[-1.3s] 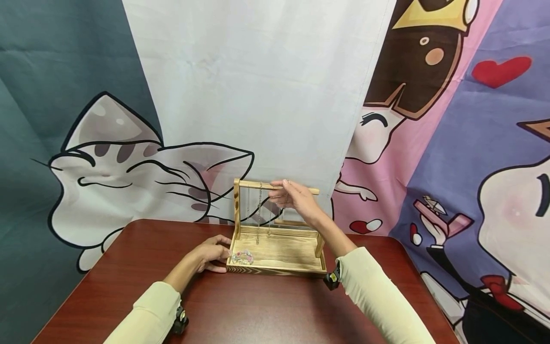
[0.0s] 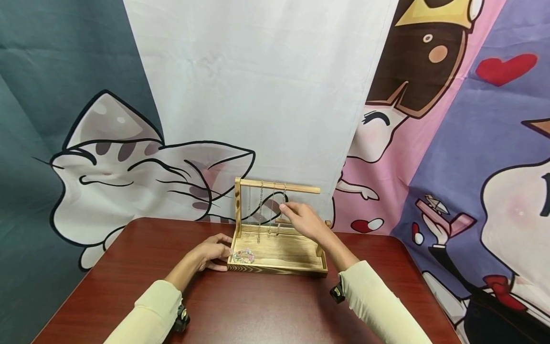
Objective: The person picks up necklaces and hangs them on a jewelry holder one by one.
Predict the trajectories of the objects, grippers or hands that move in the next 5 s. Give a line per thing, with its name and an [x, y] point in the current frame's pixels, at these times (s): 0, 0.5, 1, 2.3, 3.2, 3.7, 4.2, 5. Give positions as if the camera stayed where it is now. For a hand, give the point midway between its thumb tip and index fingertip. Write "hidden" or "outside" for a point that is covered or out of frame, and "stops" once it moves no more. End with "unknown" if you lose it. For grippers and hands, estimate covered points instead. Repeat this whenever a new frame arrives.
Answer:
pastel beaded necklace: [243, 255] [243, 255] [243, 255] [242, 255] [247, 255] [259, 255] [279, 254] [293, 253]
right hand: [280, 205] [279, 208] [261, 223] [236, 265] [237, 269] [249, 266] [271, 265] [286, 263]

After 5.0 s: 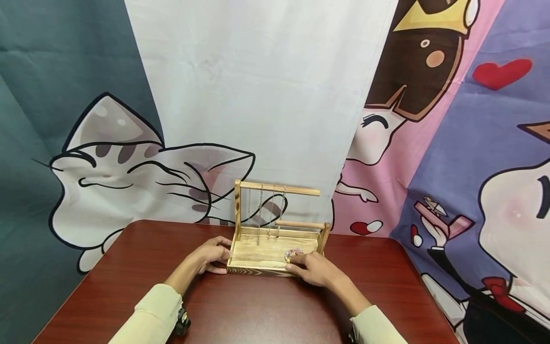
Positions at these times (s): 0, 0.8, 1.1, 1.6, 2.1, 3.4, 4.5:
right hand: [286, 266] [296, 255] [295, 253] [294, 257] [295, 255] [290, 251] [287, 250]

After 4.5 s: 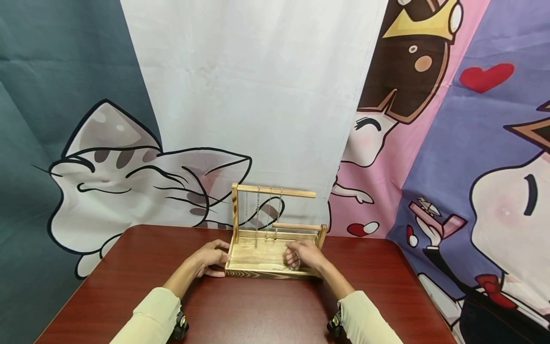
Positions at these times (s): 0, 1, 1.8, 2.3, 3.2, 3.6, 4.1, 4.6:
pastel beaded necklace: [291, 259] [291, 252] [295, 241] [299, 235] [308, 212] [315, 201] [323, 187] [325, 179]
right hand: [284, 252] [285, 241] [291, 223] [296, 213] [307, 190] [314, 176] [321, 162] [323, 152]

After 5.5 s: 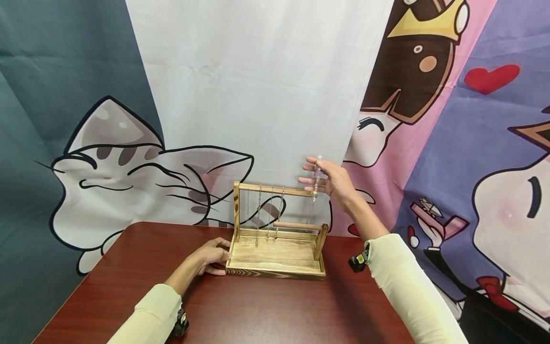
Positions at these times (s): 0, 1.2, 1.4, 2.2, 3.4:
pastel beaded necklace: [316, 183] [302, 203] [299, 205] [297, 208] [294, 210]
right hand: [311, 159] [297, 184] [295, 188] [292, 195] [296, 208]

